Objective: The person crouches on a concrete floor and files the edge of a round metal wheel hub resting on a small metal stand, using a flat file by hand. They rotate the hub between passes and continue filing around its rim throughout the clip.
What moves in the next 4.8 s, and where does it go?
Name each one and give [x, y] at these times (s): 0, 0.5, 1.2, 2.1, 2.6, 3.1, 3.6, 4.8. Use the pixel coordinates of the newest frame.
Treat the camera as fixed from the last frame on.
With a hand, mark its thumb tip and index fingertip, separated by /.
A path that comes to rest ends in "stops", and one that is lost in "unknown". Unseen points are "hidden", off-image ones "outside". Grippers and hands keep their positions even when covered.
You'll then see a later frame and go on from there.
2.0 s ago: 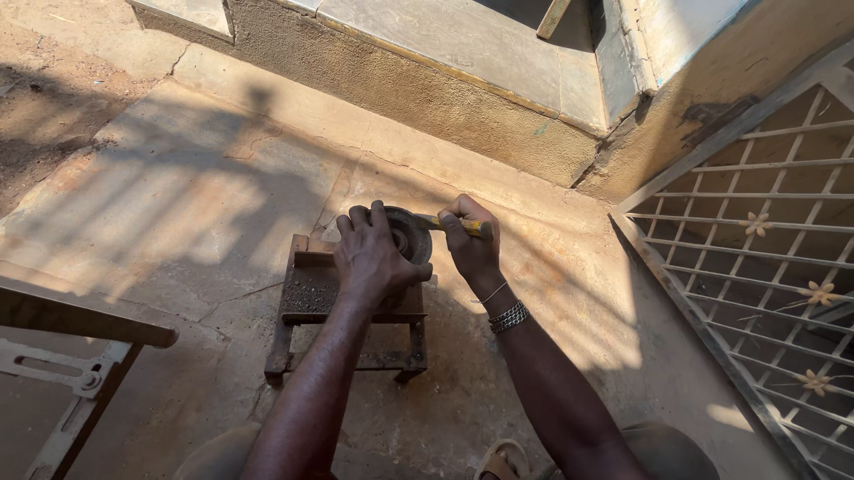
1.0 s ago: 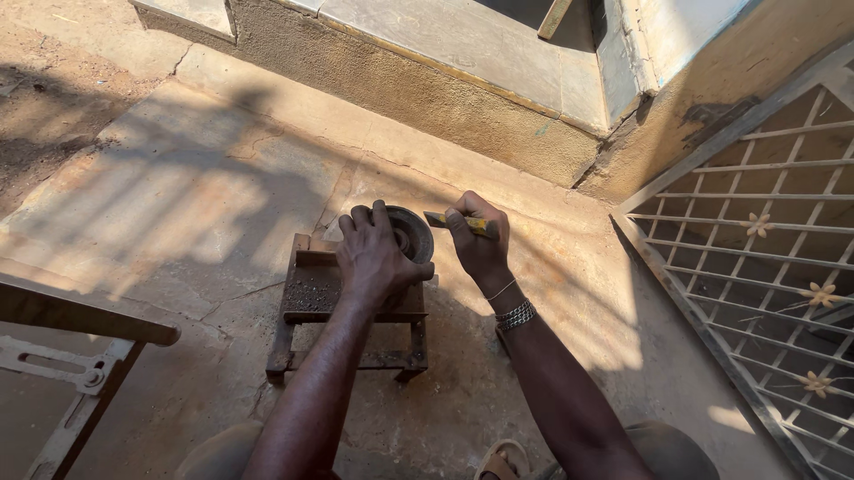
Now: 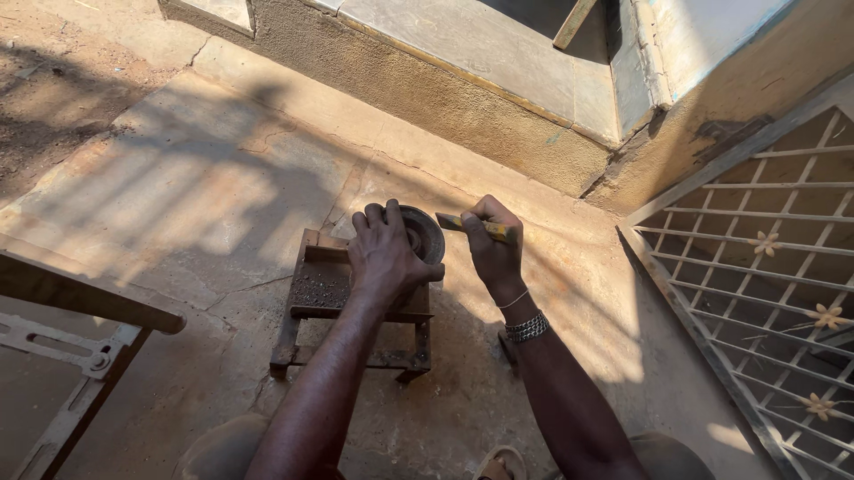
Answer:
yellow flat chisel-like file: [476, 228] [478, 226] [467, 230] [488, 231] [492, 237] [487, 238] [491, 233] [460, 258]
right hand: [466, 214]/[468, 225] [470, 211]/[472, 224] [463, 219]/[468, 230] [473, 213]/[474, 225] [480, 220]/[478, 232] [477, 223]/[474, 232] [482, 219]/[477, 229] [451, 240]/[451, 242]

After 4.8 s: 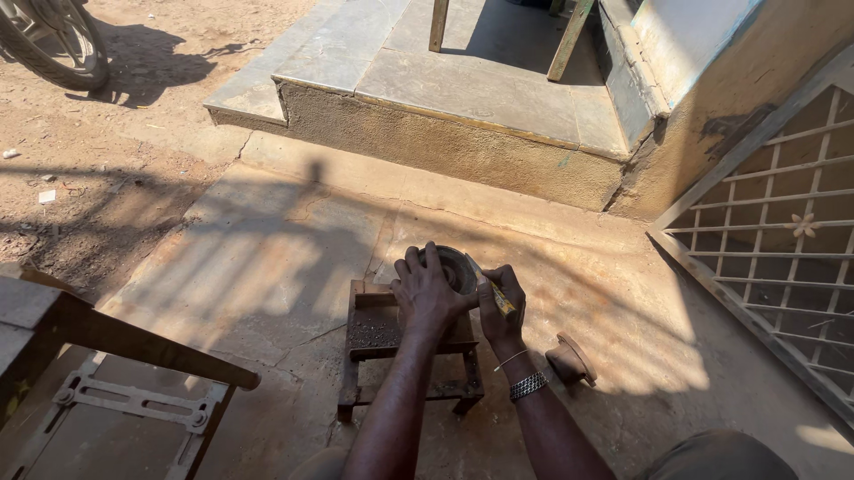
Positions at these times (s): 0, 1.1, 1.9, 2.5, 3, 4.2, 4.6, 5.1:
round metal wheel hub: [444, 276] [426, 283] [412, 282] [414, 284] [431, 286] [436, 282] stops
yellow flat chisel-like file: [491, 287] [463, 292] [495, 257] [516, 260] [488, 256] [483, 242] [476, 248] [475, 244]
left hand: [485, 295]/[428, 246] [448, 306]/[409, 252] [451, 298]/[449, 277] [438, 306]/[404, 253] [466, 312]/[397, 260] [471, 308]/[404, 253] stops
right hand: [479, 271]/[480, 273] [449, 284]/[459, 276] [503, 225]/[483, 242] [503, 256]/[502, 246] [466, 263]/[473, 251] [466, 254]/[473, 243] stops

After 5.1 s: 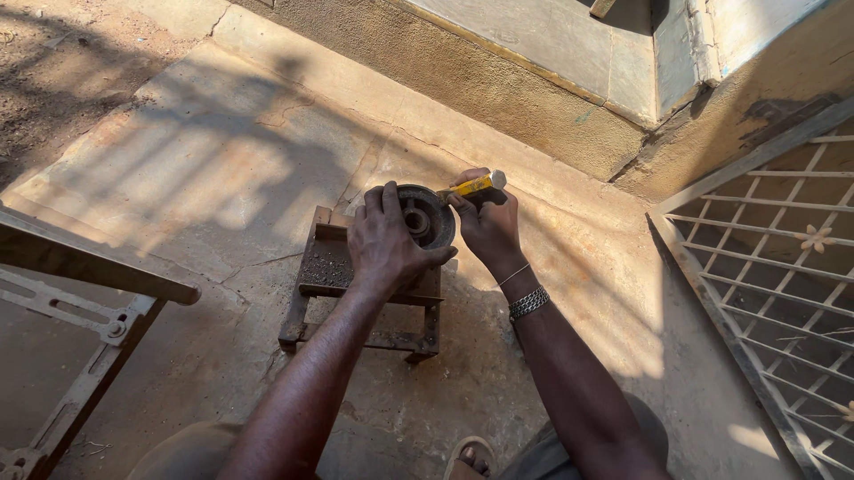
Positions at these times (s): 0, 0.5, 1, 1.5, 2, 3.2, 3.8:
yellow flat chisel-like file: [470, 188] [476, 183] [475, 191] [477, 190] [484, 198] [473, 190] [496, 201]

